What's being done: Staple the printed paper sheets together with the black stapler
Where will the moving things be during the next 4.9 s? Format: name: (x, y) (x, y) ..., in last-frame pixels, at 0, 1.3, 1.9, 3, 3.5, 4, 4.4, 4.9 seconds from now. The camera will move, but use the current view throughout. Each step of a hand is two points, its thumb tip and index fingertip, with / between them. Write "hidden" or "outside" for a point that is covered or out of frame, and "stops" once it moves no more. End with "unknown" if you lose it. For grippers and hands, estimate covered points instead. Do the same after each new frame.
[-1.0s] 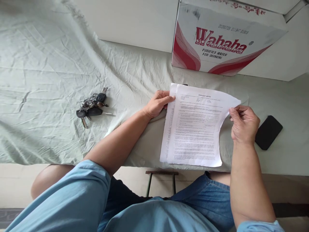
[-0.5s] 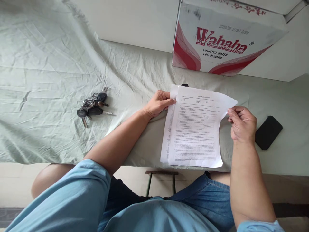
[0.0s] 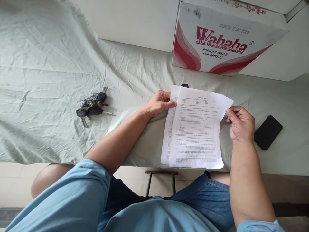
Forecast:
stack of printed paper sheets: (195, 128) (196, 80) (225, 94) (220, 102) (219, 102) (218, 128) (196, 154) (200, 146)
left hand: (181, 108)/(176, 107) (162, 76)/(167, 78) (172, 91)/(172, 90) (174, 97)/(175, 91) (178, 101)/(173, 98) (180, 104)/(167, 112) (184, 129)/(173, 130) (178, 111)/(173, 116)
right hand: (223, 109)/(228, 111) (250, 107)/(225, 105) (244, 123)/(263, 103) unknown

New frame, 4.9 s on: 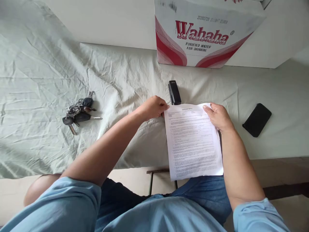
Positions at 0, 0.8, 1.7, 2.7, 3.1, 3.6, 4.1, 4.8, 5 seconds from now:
stack of printed paper sheets: (194, 140) (197, 137) (199, 139) (196, 126) (191, 115) (196, 115) (199, 113) (194, 116) (191, 116)
black stapler: (174, 93) (177, 93) (178, 94) (174, 84) hidden hidden hidden hidden hidden
left hand: (168, 108)/(164, 114) (175, 94)/(178, 86) (178, 99)/(178, 87) unknown
right hand: (200, 105)/(202, 111) (206, 102)/(208, 109) (206, 107)/(206, 111) (220, 96)/(219, 97) (207, 105)/(211, 101) (217, 100)/(222, 103) (225, 98)/(227, 104) (215, 100)/(218, 101) (208, 103)/(213, 99)

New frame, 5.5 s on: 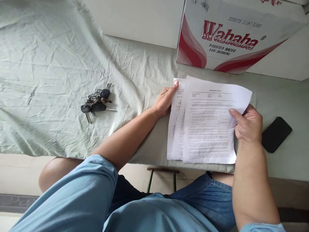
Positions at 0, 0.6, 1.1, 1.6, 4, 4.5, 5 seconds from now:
stack of printed paper sheets: (207, 121) (212, 118) (205, 120) (199, 90) (232, 102) (204, 141) (206, 150)
left hand: (175, 80)/(181, 97) (186, 89)/(185, 98) (192, 100)/(190, 99) (171, 72)/(175, 77) (184, 98)/(180, 95) (189, 124)/(175, 120) (179, 121)/(178, 120)
right hand: (227, 110)/(236, 109) (240, 106)/(246, 105) (227, 106)/(232, 109) (256, 107)/(232, 110) (225, 132)/(226, 121) (254, 139)/(232, 122) (221, 120)/(221, 122)

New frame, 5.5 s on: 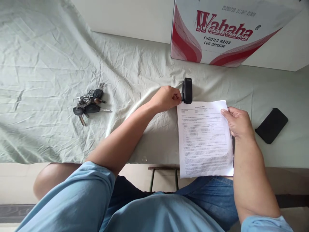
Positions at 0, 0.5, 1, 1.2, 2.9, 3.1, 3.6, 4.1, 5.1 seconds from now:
stack of printed paper sheets: (205, 139) (205, 137) (210, 140) (217, 138) (205, 118) (204, 118) (206, 116) (204, 116) (192, 80)
left hand: (176, 103)/(179, 104) (184, 97)/(190, 94) unknown
right hand: (217, 109)/(223, 115) (218, 109)/(221, 113) (225, 114)/(227, 115) (237, 110)/(239, 111) (232, 102)/(234, 104) (233, 100)/(236, 105) (238, 100)/(243, 110) (235, 98)/(237, 106) (225, 114)/(222, 111)

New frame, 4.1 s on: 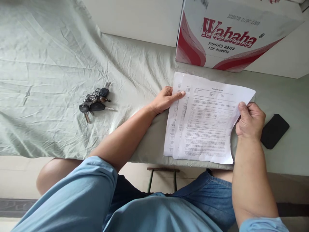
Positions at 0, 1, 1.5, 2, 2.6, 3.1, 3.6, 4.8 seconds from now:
stack of printed paper sheets: (206, 119) (196, 83) (234, 70) (240, 78) (230, 95) (227, 98) (223, 94) (206, 146)
left hand: (188, 92)/(185, 100) (172, 73)/(174, 74) (170, 72)/(174, 74) (179, 93)/(176, 88) (177, 93)/(174, 91) (178, 101)/(175, 94) (181, 90)/(172, 96) (179, 114)/(182, 109)
right hand: (237, 102)/(239, 110) (227, 118)/(224, 115) (237, 110)/(246, 106) (253, 121)/(263, 110) (233, 128)/(243, 108) unknown

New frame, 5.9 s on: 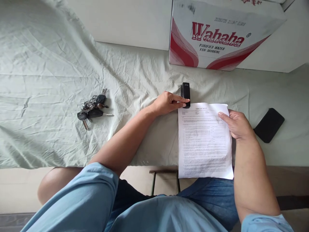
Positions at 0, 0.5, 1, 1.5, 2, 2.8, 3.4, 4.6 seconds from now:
stack of printed paper sheets: (205, 140) (203, 134) (198, 126) (202, 125) (198, 130) (195, 103) (211, 98) (226, 101)
black stapler: (186, 95) (186, 86) (186, 86) (186, 86) (186, 86) hidden hidden hidden
left hand: (185, 106)/(188, 101) (181, 88)/(175, 104) (183, 99)/(168, 99) (183, 95)/(169, 100) (176, 76)/(176, 96) (170, 76)/(158, 86) (180, 89)/(160, 92) (178, 105)/(172, 100)
right hand: (215, 112)/(216, 115) (222, 109)/(221, 108) (217, 108)/(219, 106) (222, 106)/(227, 105) (217, 109)/(219, 105) (219, 121)/(219, 113) (244, 104)/(248, 105) (235, 113)/(250, 98)

